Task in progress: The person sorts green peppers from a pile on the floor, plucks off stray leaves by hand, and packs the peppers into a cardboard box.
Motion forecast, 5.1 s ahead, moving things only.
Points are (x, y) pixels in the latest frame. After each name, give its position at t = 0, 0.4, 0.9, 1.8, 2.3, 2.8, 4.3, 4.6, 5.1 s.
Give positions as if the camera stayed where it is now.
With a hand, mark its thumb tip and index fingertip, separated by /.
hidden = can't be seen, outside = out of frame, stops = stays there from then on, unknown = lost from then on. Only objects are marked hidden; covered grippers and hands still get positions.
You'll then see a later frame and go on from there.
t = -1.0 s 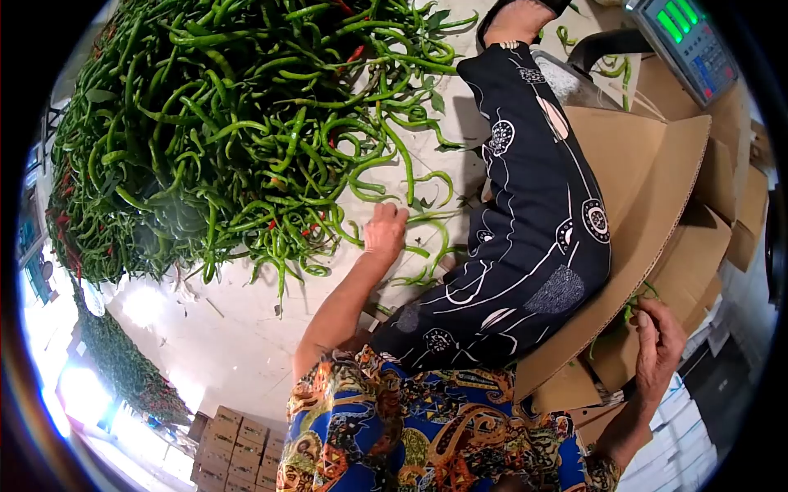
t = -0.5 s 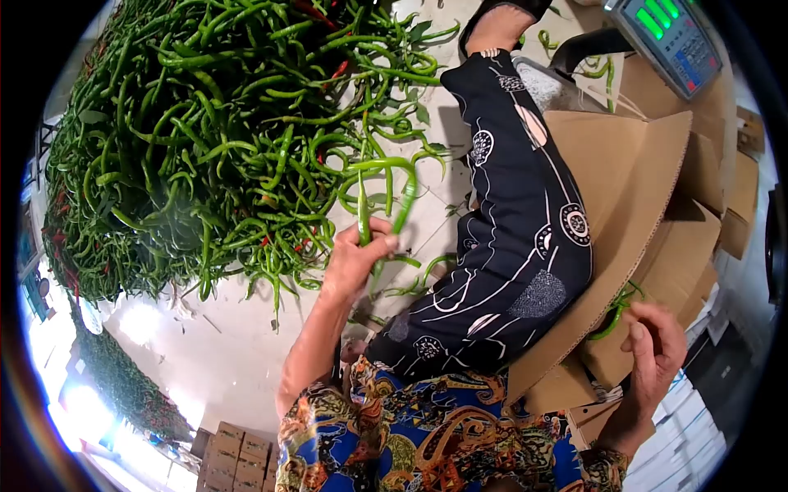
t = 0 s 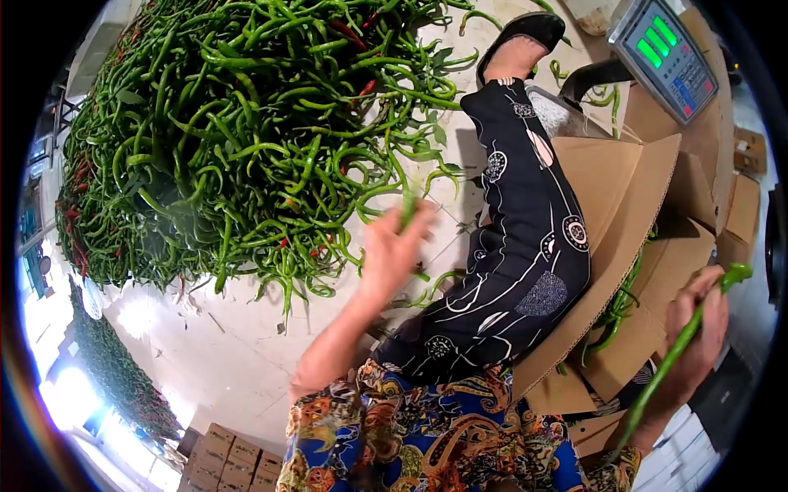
long hooked green pepper: (683, 338) (642, 320) (639, 304) (632, 299) (637, 319) (668, 334) (678, 368) (679, 360) (686, 372)
small bunch of green peppers: (408, 207) (410, 181) (402, 195) (370, 127) hidden hidden hidden hidden hidden
long curved green pepper: hidden hidden hidden hidden (634, 294) (634, 294) (634, 294) (634, 294) (700, 312)
left hand: (431, 214)/(430, 215) (416, 200)/(402, 189) (420, 223)/(416, 209) (403, 139)/(403, 130) unknown
right hand: (703, 288)/(694, 277) (657, 292)/(649, 287) (648, 282)/(647, 263) (637, 286)/(641, 269) (641, 300)/(654, 279) (683, 307)/(691, 293) (660, 392)/(663, 384) (669, 377)/(663, 373) (692, 368)/(679, 364)

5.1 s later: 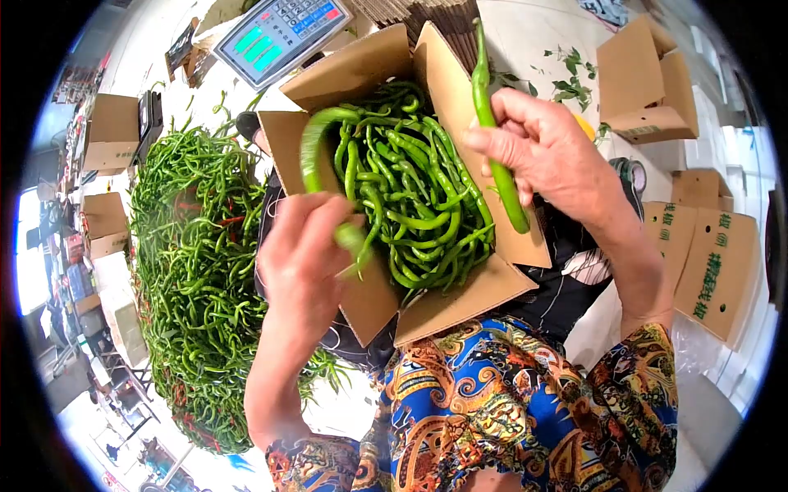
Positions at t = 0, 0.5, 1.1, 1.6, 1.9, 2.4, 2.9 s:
long curved green pepper: (313, 160) (393, 196) (451, 274) stops
left hand: (342, 231)/(347, 203) (384, 252)/(390, 237) (356, 215)/(330, 174) (315, 202)/(320, 199) (340, 188)/(340, 145) (425, 235)/(428, 225) (404, 126)/(384, 79)
right hand: (458, 147)/(478, 158) (455, 287)/(446, 278) (499, 198)/(500, 168) (499, 145)/(498, 133) (485, 152)/(493, 141) (487, 149)/(500, 142) (430, 246)/(422, 194)

